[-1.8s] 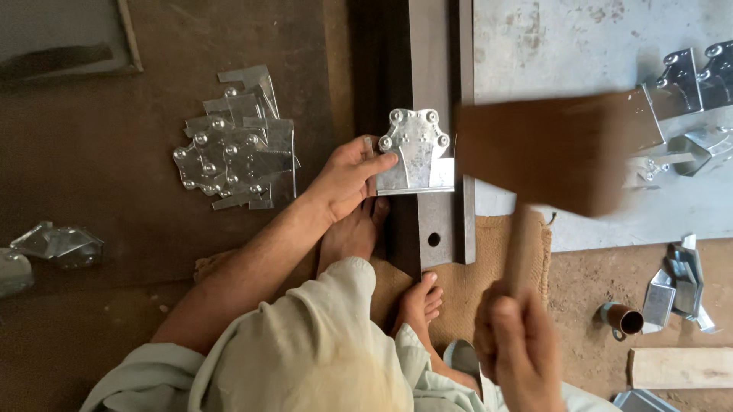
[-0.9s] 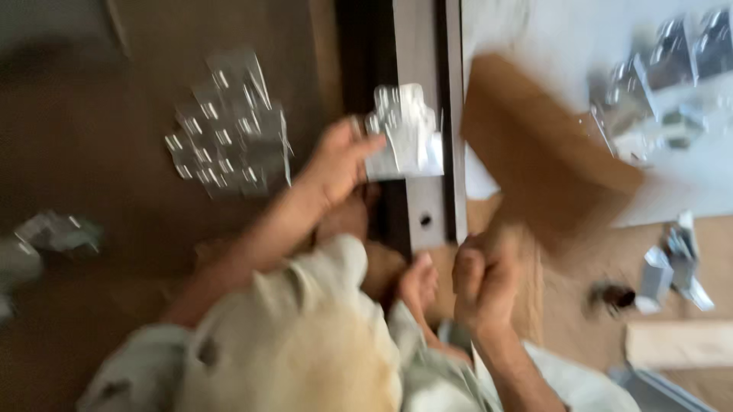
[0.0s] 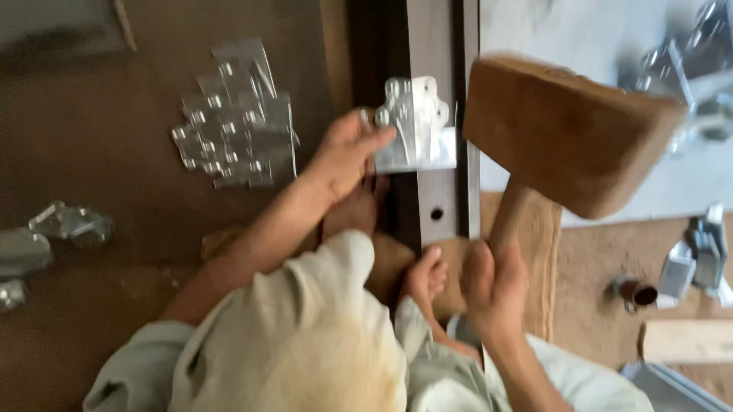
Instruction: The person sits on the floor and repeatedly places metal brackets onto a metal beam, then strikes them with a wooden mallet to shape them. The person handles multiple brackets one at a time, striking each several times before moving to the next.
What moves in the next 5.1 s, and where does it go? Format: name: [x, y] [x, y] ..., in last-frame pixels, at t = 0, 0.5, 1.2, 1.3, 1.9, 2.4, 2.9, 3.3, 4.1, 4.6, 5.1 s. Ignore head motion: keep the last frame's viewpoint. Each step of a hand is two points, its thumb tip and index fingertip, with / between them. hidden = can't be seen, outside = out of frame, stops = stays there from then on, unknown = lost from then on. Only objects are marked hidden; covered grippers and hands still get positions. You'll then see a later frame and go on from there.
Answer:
wooden mallet: [555, 149] [509, 110] [514, 177] [514, 177] [514, 177] [514, 177] [514, 177] [516, 182] [454, 157] [477, 225] [619, 373]
shiny metal bracket: [413, 128] [410, 129] [291, 85] [312, 75] [402, 136] [405, 135] [401, 130] [403, 130] [401, 130] [431, 183] [407, 177]
left hand: [391, 129]/[388, 122] [389, 130]/[380, 109] [269, 92]/[254, 84] [289, 97]/[275, 85] [391, 105]/[385, 88] [395, 98]/[394, 87] [395, 85]/[393, 50] [387, 127]/[383, 112] [401, 137]/[389, 124] [410, 160]/[448, 134] [402, 156]/[391, 143]
right hand: [472, 235]/[470, 245] [482, 208]/[484, 207] [488, 224]/[506, 209] [486, 206]/[501, 191] [413, 127]/[421, 87] [410, 129]/[424, 83] [402, 132]/[419, 77] [500, 241]/[527, 233] [470, 234]/[462, 247] [469, 299]/[471, 308] [533, 329]/[517, 320]

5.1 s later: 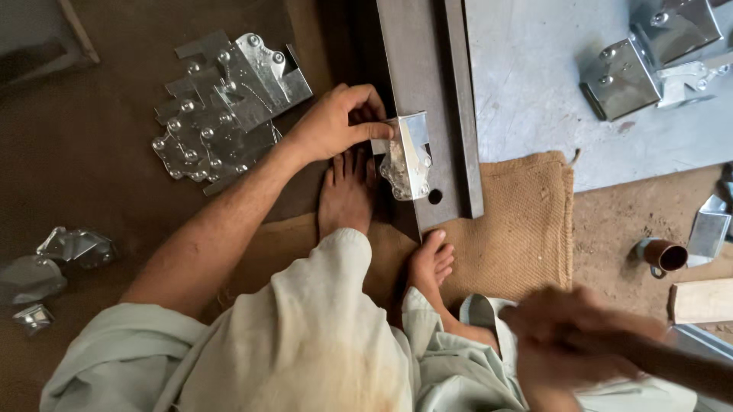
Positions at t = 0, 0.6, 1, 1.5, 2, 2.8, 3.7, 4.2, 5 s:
wooden mallet: [670, 364] [497, 195] [508, 214] [508, 214] [508, 214] [495, 170] [538, 105] [514, 124] [514, 124]
shiny metal bracket: [404, 156] [408, 155] [449, 229] [681, 53] [673, 11] stops
shiny metal bracket: [268, 79] [268, 79] [268, 79] [268, 79] [304, 91] [396, 72] [398, 102] [380, 117] [388, 111]
left hand: [393, 133]/[379, 121] [401, 141]/[374, 103] [419, 248]/[461, 147] [277, 126]/[214, 44] [274, 105]/[272, 74] [369, 82]/[367, 75] [371, 113]/[370, 109] [371, 127]/[368, 116] [377, 64]/[366, 23]
right hand: [561, 318]/[542, 308] [487, 274]/[489, 290] [466, 268]/[461, 243] [651, 111]/[680, 112] [637, 116]/[636, 104] [488, 261]/[488, 246] [527, 190]/[536, 202] [392, 96]/[404, 42] [386, 114]/[403, 41]

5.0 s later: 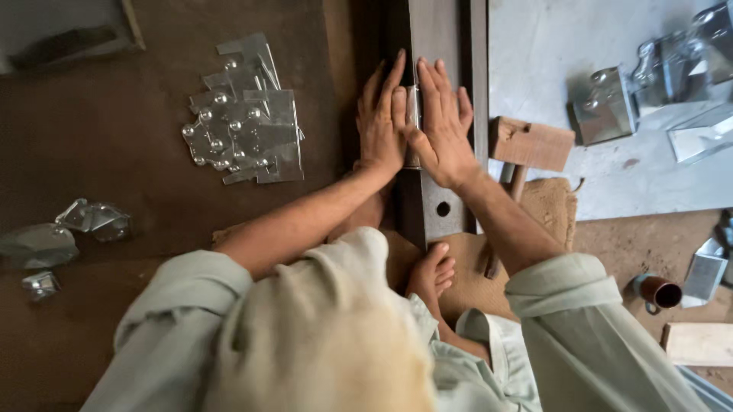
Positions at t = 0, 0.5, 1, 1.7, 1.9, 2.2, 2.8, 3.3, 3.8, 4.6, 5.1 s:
wooden mallet: [529, 152] [540, 150] [526, 138] [522, 223] [661, 258] [480, 196] [511, 241] [510, 229] stops
shiny metal bracket: [411, 126] [416, 129] [419, 127] [423, 169] [424, 164] [420, 170] [423, 177] [464, 234] [458, 261] [479, 250] [690, 73]
shiny metal bracket: hidden hidden hidden hidden hidden hidden hidden hidden hidden [250, 132] [272, 134]
left hand: [406, 83]/[400, 44] [407, 135]/[388, 103] [413, 136]/[395, 102] [416, 126]/[454, 96] [410, 138]/[408, 105] [409, 143]/[394, 116] [436, 176]/[407, 113] [398, 193]/[390, 120] [329, 161]/[320, 134] [269, 147]/[193, 118] [264, 131]/[231, 110]
right hand: [410, 128]/[433, 64] [529, 225]/[539, 230] [483, 217]/[473, 230] [502, 308]/[491, 323] [563, 338]/[535, 333] [482, 267]/[480, 284] [500, 306]/[526, 284] [518, 221]/[522, 191] [533, 227]/[522, 214] [516, 254]/[507, 224] [651, 143]/[645, 139]

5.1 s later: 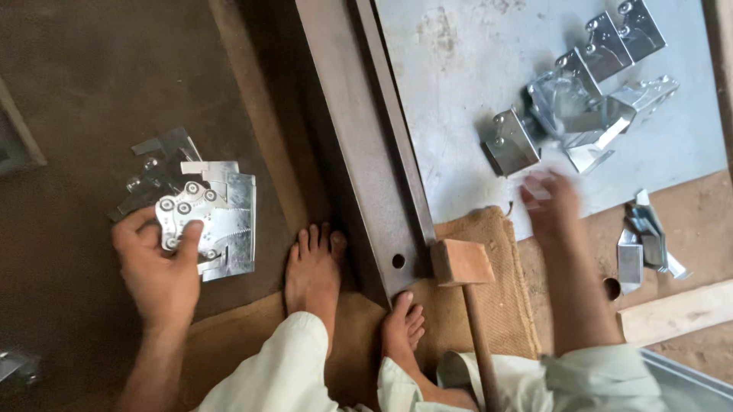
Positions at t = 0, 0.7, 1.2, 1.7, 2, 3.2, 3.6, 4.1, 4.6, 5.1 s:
wooden mallet: [464, 270] [464, 270] [464, 270] [464, 270] [461, 269] [396, 160] [451, 151] [424, 226] [571, 237] [467, 172]
shiny metal bracket: [206, 225] [347, 205] [339, 197] [257, 161] [285, 161] [292, 165] [292, 167] [315, 215] stops
left hand: [197, 225]/[156, 211] [323, 194]/[270, 153] [316, 217]/[305, 196] [281, 179]/[275, 166] [309, 180]/[306, 164] [313, 183]/[305, 161] [312, 182]/[304, 159] [317, 188]/[306, 189] [326, 186]/[326, 167] [327, 188]/[327, 168]
right hand: [552, 164]/[546, 161] [392, 214]/[402, 189] [387, 219]/[389, 201] [430, 269]/[441, 236] [463, 334]/[466, 330] [429, 274]/[420, 287] [428, 264]/[419, 288] [427, 325]/[430, 337] [449, 323]/[442, 316] [441, 288]/[425, 302]

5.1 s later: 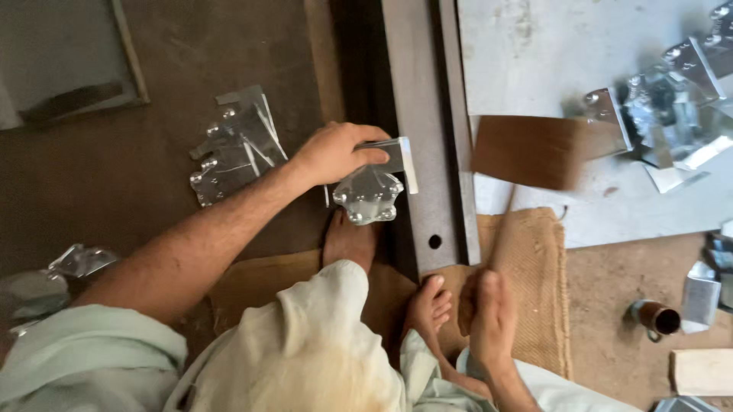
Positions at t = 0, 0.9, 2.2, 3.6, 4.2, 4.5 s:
wooden mallet: [527, 164] [458, 207] [445, 105] [447, 158] [512, 233] [512, 233]
shiny metal bracket: [371, 181] [242, 168] [400, 144] [390, 143] [401, 186] [388, 188]
left hand: [386, 160]/[388, 142] [301, 196]/[224, 148] [380, 144]/[378, 143] [376, 148]/[377, 146] [383, 190]/[383, 186] [386, 171]/[366, 146]
right hand: [479, 274]/[460, 285] [446, 294]/[444, 300] [460, 237]/[466, 239] [468, 276]/[482, 285] [423, 205]/[440, 166] [400, 180]/[413, 139]

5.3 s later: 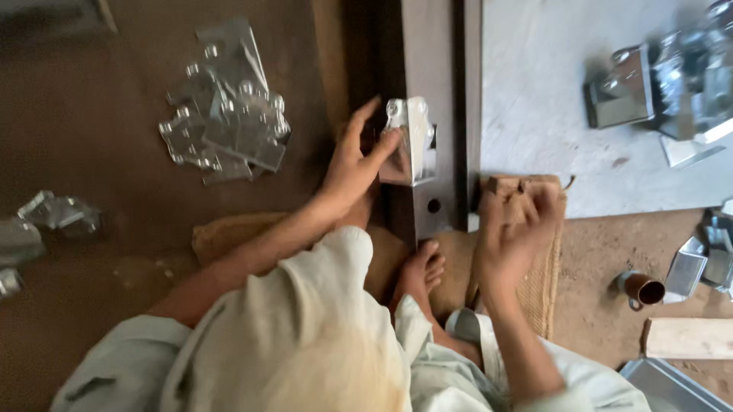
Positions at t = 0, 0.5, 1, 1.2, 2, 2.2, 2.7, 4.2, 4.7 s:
wooden mallet: [521, 204] [653, 260] [496, 121] [465, 150] [641, 241] [682, 309] [480, 236] [511, 233] [636, 32]
shiny metal bracket: [409, 142] [412, 124] [411, 123] [405, 123] [405, 141] [416, 152] [404, 149] [404, 149] hidden
shiny metal bracket: [246, 126] [246, 126] [246, 126] [246, 126] [246, 126] [246, 126] [246, 126] [412, 86] [412, 80]
left hand: [394, 130]/[377, 98] [397, 124]/[382, 92] [403, 127]/[383, 86] [402, 125]/[384, 88] [407, 121]/[406, 81] [397, 134]/[389, 110] [314, 148]/[245, 90] [379, 89]/[374, 84] [386, 80]/[381, 73]
right hand: [475, 204]/[513, 191] [593, 255]/[559, 253] [483, 220]/[471, 244] [475, 236]/[470, 259] [546, 322]/[517, 322] [509, 302]/[499, 311] [484, 267]/[500, 250] [485, 309]/[500, 293] [509, 213]/[485, 217]

